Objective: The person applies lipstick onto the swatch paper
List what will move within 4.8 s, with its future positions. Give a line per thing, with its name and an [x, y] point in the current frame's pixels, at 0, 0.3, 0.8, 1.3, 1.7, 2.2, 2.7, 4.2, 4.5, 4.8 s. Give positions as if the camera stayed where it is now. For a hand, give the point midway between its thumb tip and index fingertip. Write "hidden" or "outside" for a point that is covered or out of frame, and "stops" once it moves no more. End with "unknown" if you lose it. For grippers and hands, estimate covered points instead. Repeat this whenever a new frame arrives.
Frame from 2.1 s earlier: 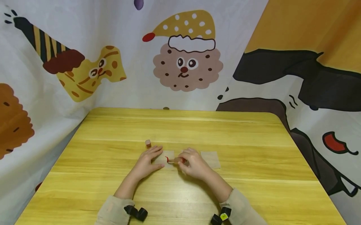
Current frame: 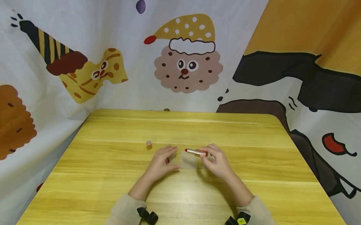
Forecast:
red lipstick in gold tube: [196, 152] [199, 153] [203, 154] [202, 155] [200, 156] [197, 156] [195, 158] [197, 159] [198, 160] [200, 160]
left hand: [179, 159] [183, 158] [188, 159] stops
right hand: [201, 154] [204, 155] [208, 156] [206, 157] [204, 158] [201, 159] [198, 159] [199, 160] [201, 161] [203, 162]

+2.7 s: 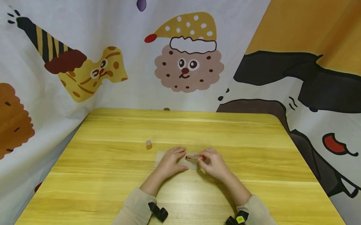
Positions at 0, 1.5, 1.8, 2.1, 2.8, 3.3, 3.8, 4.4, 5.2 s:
red lipstick in gold tube: [196, 157] [197, 159] [199, 160] [201, 160] [201, 158] [203, 157] [206, 154] [214, 154] [223, 157]
right hand: [199, 159] [200, 160] [201, 161] [203, 162] [206, 161] [208, 159] [211, 157] [219, 157] [228, 160]

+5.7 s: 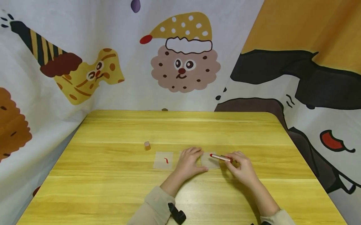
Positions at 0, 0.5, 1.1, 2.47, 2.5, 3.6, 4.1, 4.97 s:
right hand: [226, 161] [224, 160] [220, 159] [217, 159] [217, 159] [222, 163] [224, 164] [225, 162]

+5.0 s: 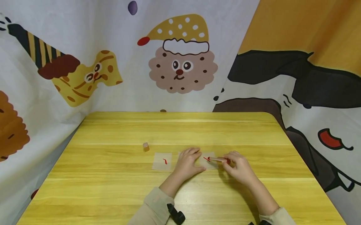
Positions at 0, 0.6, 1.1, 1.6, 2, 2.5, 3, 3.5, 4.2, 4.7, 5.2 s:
red lipstick in gold tube: [219, 160] [220, 154] [219, 148] [217, 145] [214, 142] [210, 139] [205, 139] [200, 139] [196, 141] stops
left hand: [205, 161] [205, 161] [204, 157] [201, 151] [198, 145] [194, 139] [192, 137] [191, 136] [192, 138] stops
right hand: [224, 162] [225, 157] [224, 152] [223, 149] [220, 147] [215, 144] [210, 144] [204, 142] [200, 144] stops

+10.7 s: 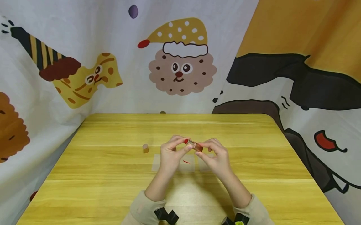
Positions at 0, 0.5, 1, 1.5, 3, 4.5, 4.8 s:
left hand: [192, 142] [191, 142] [191, 142] [191, 142] [192, 142] [166, 131] [157, 128]

